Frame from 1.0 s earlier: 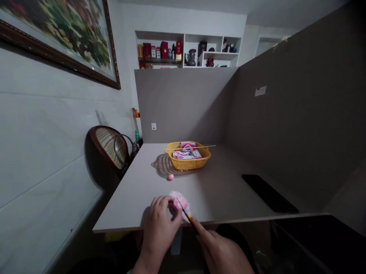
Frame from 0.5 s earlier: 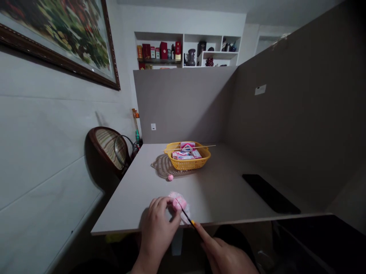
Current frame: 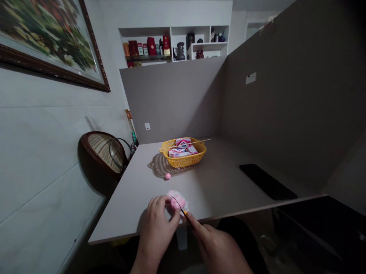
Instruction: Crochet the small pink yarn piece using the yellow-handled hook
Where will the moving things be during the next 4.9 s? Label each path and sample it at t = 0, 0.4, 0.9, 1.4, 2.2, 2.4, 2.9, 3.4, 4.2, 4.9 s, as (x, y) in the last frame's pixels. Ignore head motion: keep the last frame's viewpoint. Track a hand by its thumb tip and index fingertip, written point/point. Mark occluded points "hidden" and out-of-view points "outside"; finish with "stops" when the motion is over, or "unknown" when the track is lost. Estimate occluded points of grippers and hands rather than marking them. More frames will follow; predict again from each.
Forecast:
right hand: (202, 236)/(185, 213) (209, 242)/(190, 218) (205, 240)/(188, 217) (206, 237)/(189, 215) (202, 233)/(185, 211) (207, 239)/(189, 214) (201, 234)/(186, 212) (209, 243)/(190, 217) (200, 230)/(182, 206) (201, 226)/(184, 206)

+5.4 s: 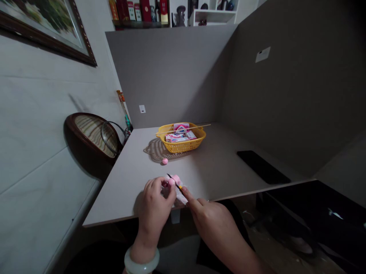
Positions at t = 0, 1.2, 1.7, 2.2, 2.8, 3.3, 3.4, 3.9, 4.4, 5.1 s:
yellow-handled crochet hook: (178, 186) (180, 189) (180, 191) (183, 194) (186, 196) (188, 197) (186, 194) (185, 192) stops
right hand: (199, 208)/(183, 189) (199, 214)/(185, 195) (201, 213)/(183, 193) (201, 212)/(183, 193) (207, 218)/(190, 198) (207, 216)/(190, 197) (206, 213)/(189, 194) (203, 211)/(186, 191) stops

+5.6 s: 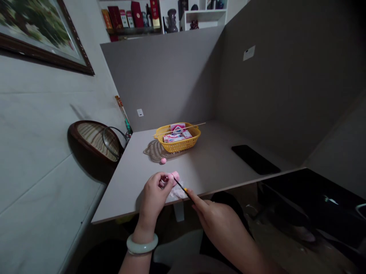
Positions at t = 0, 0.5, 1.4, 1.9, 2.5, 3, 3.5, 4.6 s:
yellow-handled crochet hook: (184, 189) (179, 182) (182, 187) (179, 185) (177, 182) (181, 189) (182, 190) (175, 181)
right hand: (203, 209)/(186, 190) (194, 200)/(181, 183) (198, 204)/(183, 187) (198, 204)/(181, 186) (197, 203)/(179, 183) (198, 206)/(182, 188) (199, 207)/(183, 189) (195, 200)/(179, 183)

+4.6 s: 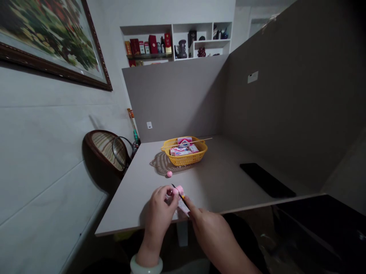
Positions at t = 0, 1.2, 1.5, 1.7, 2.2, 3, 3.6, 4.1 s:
yellow-handled crochet hook: (182, 197) (190, 206) (185, 201) (187, 204) (186, 202) (184, 203) (189, 206) (189, 206)
right hand: (202, 220)/(186, 200) (209, 229)/(190, 205) (205, 223)/(187, 200) (207, 226)/(188, 203) (205, 225)/(187, 201) (206, 228)/(188, 203) (207, 226)/(191, 205) (206, 227)/(191, 206)

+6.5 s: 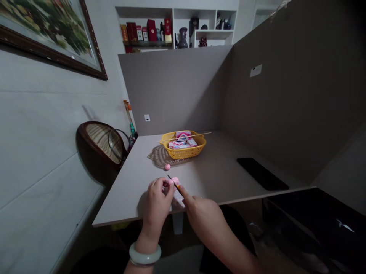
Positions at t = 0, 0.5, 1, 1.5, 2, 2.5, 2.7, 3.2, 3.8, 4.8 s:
yellow-handled crochet hook: (177, 186) (178, 187) (180, 190) (184, 194) (179, 187) (177, 185) (186, 194) (188, 195) (179, 186) (197, 202)
left hand: (171, 184)/(171, 186) (171, 183)/(171, 186) (172, 183)/(170, 185) (172, 182)/(170, 184) (175, 182)/(171, 182) (174, 181)/(171, 183) (173, 182)/(172, 183) (173, 183)/(172, 184) (173, 182)/(172, 185) (182, 193)/(180, 191)
right hand: (196, 207)/(180, 187) (195, 207)/(181, 188) (198, 212)/(183, 191) (199, 213)/(185, 193) (193, 206)/(182, 185) (195, 206)/(181, 185) (204, 212)/(187, 194) (204, 209)/(188, 193) (194, 204)/(182, 187) (215, 226)/(201, 205)

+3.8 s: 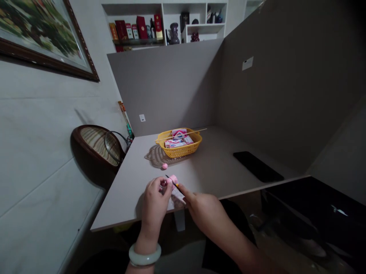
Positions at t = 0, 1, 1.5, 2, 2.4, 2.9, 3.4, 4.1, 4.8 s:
yellow-handled crochet hook: (176, 185) (194, 199) (194, 200) (192, 203) (192, 202) (183, 199) (184, 199) (183, 197) (186, 199)
pink and white crochet piece: (174, 185) (178, 190) (180, 190) (179, 191) (179, 191) (175, 190) (175, 191) (176, 189) (179, 193)
left hand: (170, 182)/(169, 184) (180, 191)/(178, 189) (180, 194)/(178, 190) (181, 197)/(176, 195) (181, 196)/(178, 194) (173, 194)/(170, 191) (173, 195)/(171, 192) (176, 194)/(173, 192) (179, 203)/(186, 190)
right hand: (192, 202)/(179, 185) (213, 221)/(199, 202) (210, 223)/(198, 203) (213, 230)/(197, 207) (212, 227)/(197, 206) (202, 224)/(187, 203) (202, 219)/(184, 198) (203, 221)/(186, 200) (204, 221)/(188, 198)

